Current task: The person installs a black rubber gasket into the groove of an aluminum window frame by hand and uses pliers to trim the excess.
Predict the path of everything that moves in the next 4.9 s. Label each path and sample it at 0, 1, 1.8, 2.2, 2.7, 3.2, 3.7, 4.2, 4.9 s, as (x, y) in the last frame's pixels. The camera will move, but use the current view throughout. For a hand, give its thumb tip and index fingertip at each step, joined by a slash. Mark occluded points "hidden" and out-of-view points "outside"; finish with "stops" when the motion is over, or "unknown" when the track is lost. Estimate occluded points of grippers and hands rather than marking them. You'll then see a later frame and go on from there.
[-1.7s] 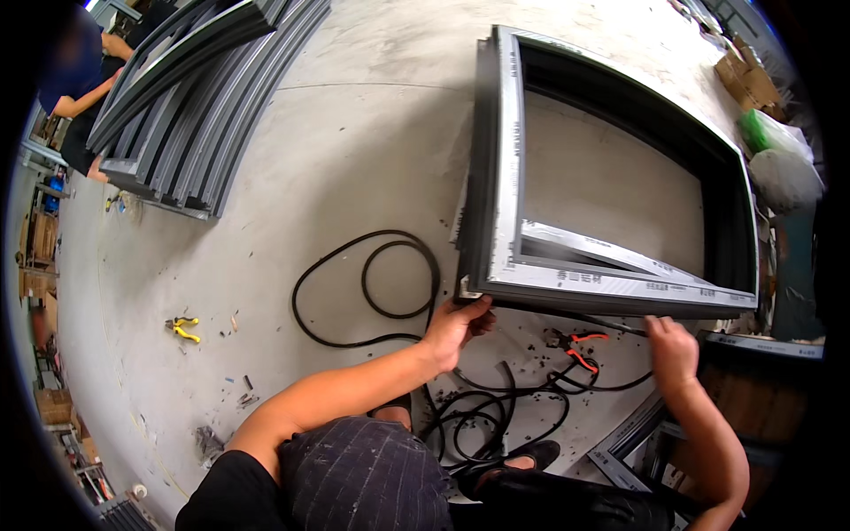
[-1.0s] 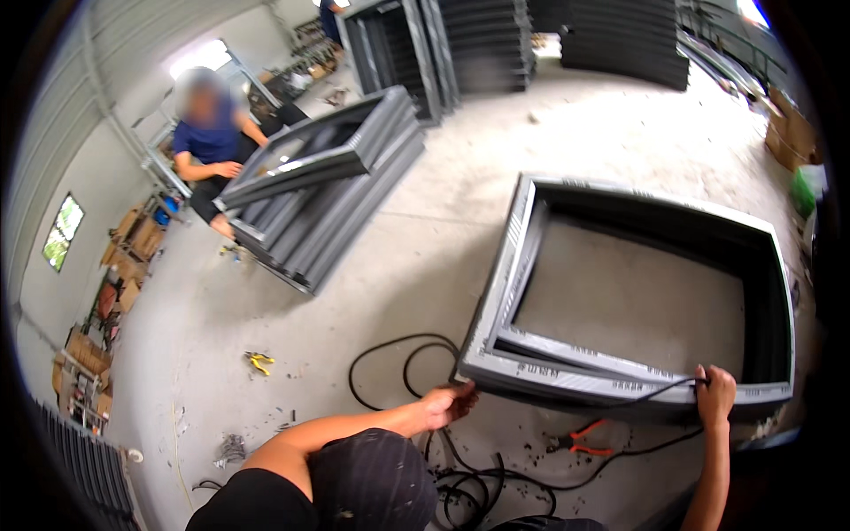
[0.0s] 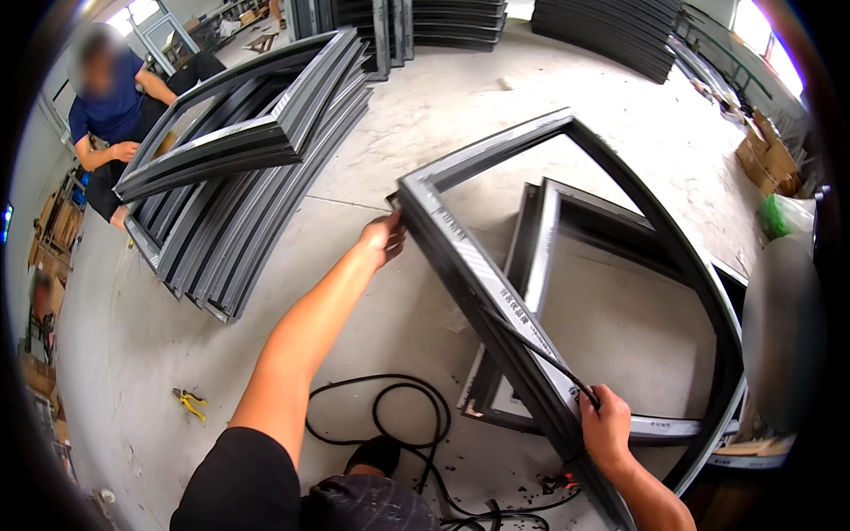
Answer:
gray aluminum window frame: (591, 292) (574, 290) (581, 328) stops
black rubber gasket: (438, 445) (419, 407) (428, 444) (429, 456) (437, 470) (441, 473) (454, 485) (460, 494) (465, 507)
left hand: (396, 209)/(399, 220) (420, 197)/(421, 209) (436, 230)/(436, 238) (442, 247)/(441, 255) (466, 293)/(463, 300) (436, 244)/(435, 256) (476, 321)/(471, 325) (487, 353)/(479, 352) (481, 353)/(475, 350)
right hand: (585, 394)/(591, 397) outside outside outside outside outside outside outside outside

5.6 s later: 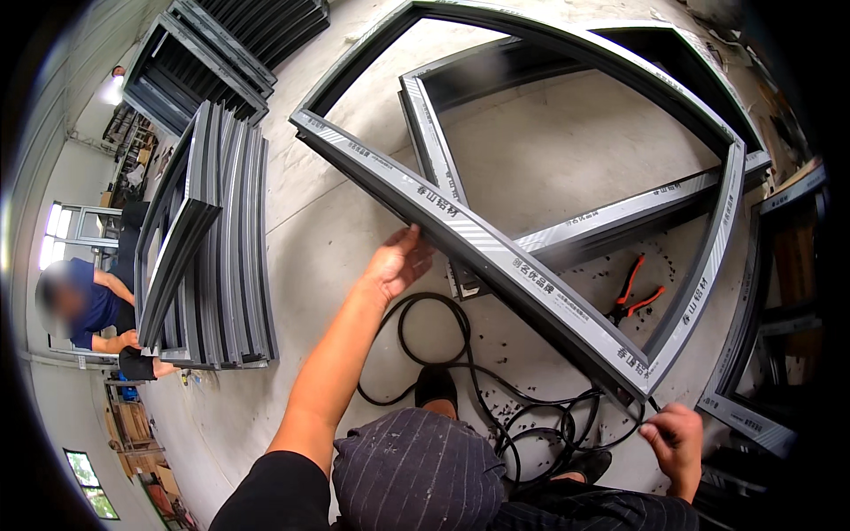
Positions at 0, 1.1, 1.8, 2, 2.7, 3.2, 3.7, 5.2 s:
gray aluminum window frame: (531, 173) (531, 173) (531, 173) (531, 173) (531, 173) (531, 173) (531, 173) (550, 181)
black rubber gasket: (491, 382) (496, 382) (456, 362) (458, 366) (450, 379) (452, 378) (456, 374) (485, 387)
left hand: (415, 225)/(421, 228) (474, 278)/(473, 305) (471, 268)/(495, 285) (478, 268)/(497, 285) (485, 276)/(494, 279) (507, 293)/(514, 291) (539, 317)/(542, 313) (567, 355)/(578, 358)
right hand: (642, 433)/(651, 429) (647, 412)/(638, 433) (644, 394)/(648, 418) (641, 400)/(641, 410) (646, 398)/(643, 404) (650, 396)/(645, 399) (642, 400)/(643, 389) (689, 351)/(690, 346)

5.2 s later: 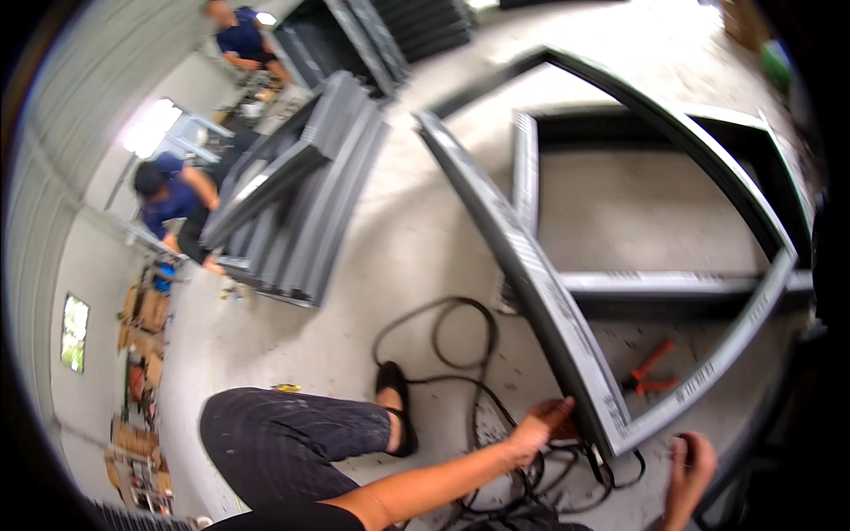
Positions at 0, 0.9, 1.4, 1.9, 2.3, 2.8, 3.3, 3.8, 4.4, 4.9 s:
gray aluminum window frame: (618, 246) (634, 218) (631, 222) (636, 233) (630, 212) stops
black rubber gasket: (485, 398) (494, 422) (486, 421) (487, 421) (452, 393) (441, 390) (437, 388) (435, 365) (428, 359) (425, 357)
orange-handled pliers: (645, 374) (645, 374) (645, 374) (645, 374) (645, 374) (661, 347) (563, 423) (459, 374) (447, 354) (458, 361)
left hand: (567, 401)/(577, 411) (495, 315)/(503, 331) (411, 331)/(401, 335) (466, 378)/(471, 385) (406, 368)/(420, 386) (326, 378)/(323, 379) (461, 344)/(472, 357) (473, 364)/(483, 375) (468, 367)/(471, 372) (468, 368)/(467, 366)
right hand: (677, 445)/(680, 441) (605, 375)/(625, 389) (559, 370)/(596, 340) (639, 385)/(648, 369) (653, 434)/(659, 413) (660, 370)/(668, 348) (607, 455)/(619, 442) (516, 445)/(536, 425) (496, 415)/(513, 393) (500, 416)/(516, 398)

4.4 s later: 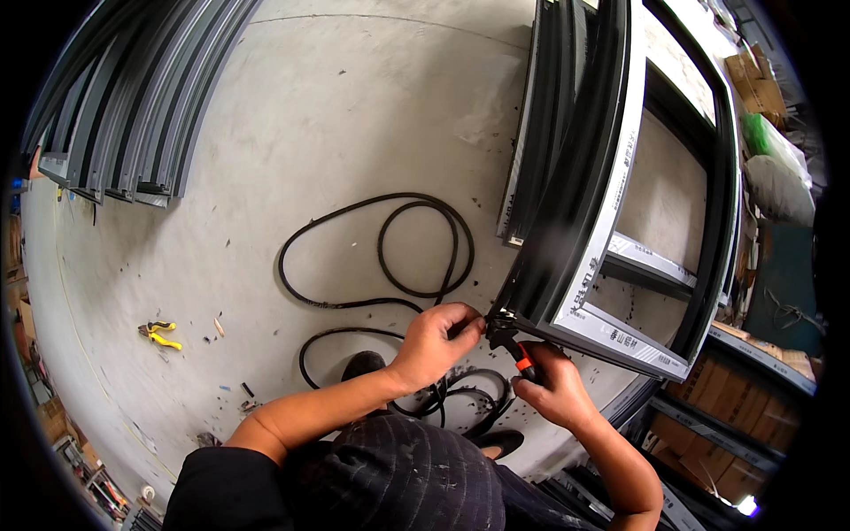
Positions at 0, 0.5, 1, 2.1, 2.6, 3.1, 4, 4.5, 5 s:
black rubber gasket: (405, 305) (402, 304) (404, 304) (408, 308) (394, 297) (398, 297) (423, 318) (426, 322) (422, 315)
orange-handled pliers: (518, 353) (516, 351) (517, 351) (567, 353) (584, 370) stops
left hand: (481, 327)/(477, 329) (484, 331)/(479, 326) (483, 330)/(479, 324) (474, 330)/(471, 323) (486, 297)/(479, 290) (511, 276)/(499, 274) (499, 295)/(496, 293) (485, 299)/(485, 305) (490, 320)/(489, 319)
right hand: (520, 385)/(523, 351) (520, 383)/(523, 355) (519, 380)/(522, 354) (546, 373)/(564, 354) (455, 353)/(455, 342) (467, 360)/(460, 361) (469, 368)/(448, 363) (489, 370)/(492, 358) (529, 347)/(535, 333)

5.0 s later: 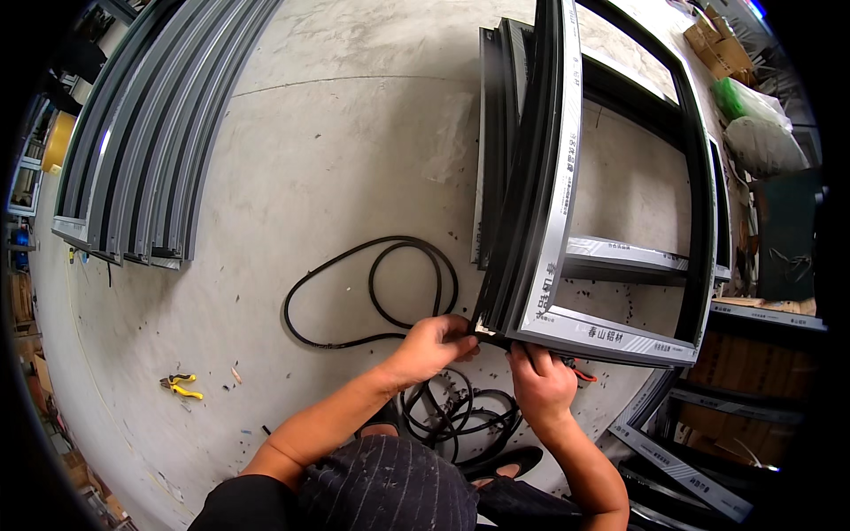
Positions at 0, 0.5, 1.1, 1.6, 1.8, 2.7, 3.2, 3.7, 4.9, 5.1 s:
gray aluminum window frame: (611, 179) (611, 179) (611, 179) (611, 179) (611, 179) (611, 179) (618, 195) (590, 176) (578, 175) (586, 184)
black rubber gasket: (412, 342) (413, 341) (412, 345) (409, 345) (410, 346) (417, 347) (449, 359) (469, 366) (468, 374) (469, 375)
left hand: (475, 339)/(476, 339) (479, 322)/(473, 330) (481, 303)/(470, 305) (483, 301)/(474, 301) (478, 301)/(464, 299) (491, 332)/(492, 338) (480, 329)/(486, 341) (398, 247)/(406, 259) (354, 131)/(366, 137) (351, 133)/(361, 140)
right hand: (518, 359)/(520, 345) (521, 357)/(518, 342) (519, 366)/(515, 340) (518, 364)/(516, 338) (519, 361)/(516, 338) (517, 360)/(513, 336) (697, 378)/(700, 359) (629, 336)/(630, 336) (571, 466)/(548, 475) (574, 468)/(552, 478)

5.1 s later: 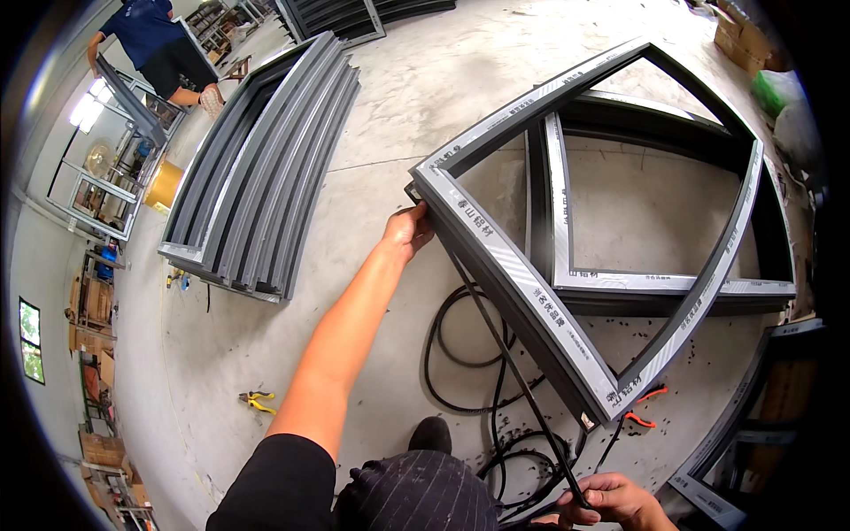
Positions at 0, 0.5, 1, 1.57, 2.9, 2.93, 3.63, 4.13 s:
black rubber gasket: (505, 396) (511, 404) (507, 410) (501, 407) (518, 425) (517, 423) (506, 420) (516, 430)
left hand: (423, 202)/(432, 207) (421, 208)/(437, 212) (423, 206)/(435, 215) (427, 208)/(435, 216) (496, 290)/(497, 294) (500, 295)/(501, 298) (418, 214)/(423, 224) (543, 356)/(545, 361)
right hand: (594, 496)/(571, 507) (616, 459)/(620, 447) (579, 507)/(552, 518) (594, 469)/(583, 468) (612, 452)/(603, 447) (612, 451)/(603, 447) (601, 449)/(594, 447) (601, 453)/(598, 446)

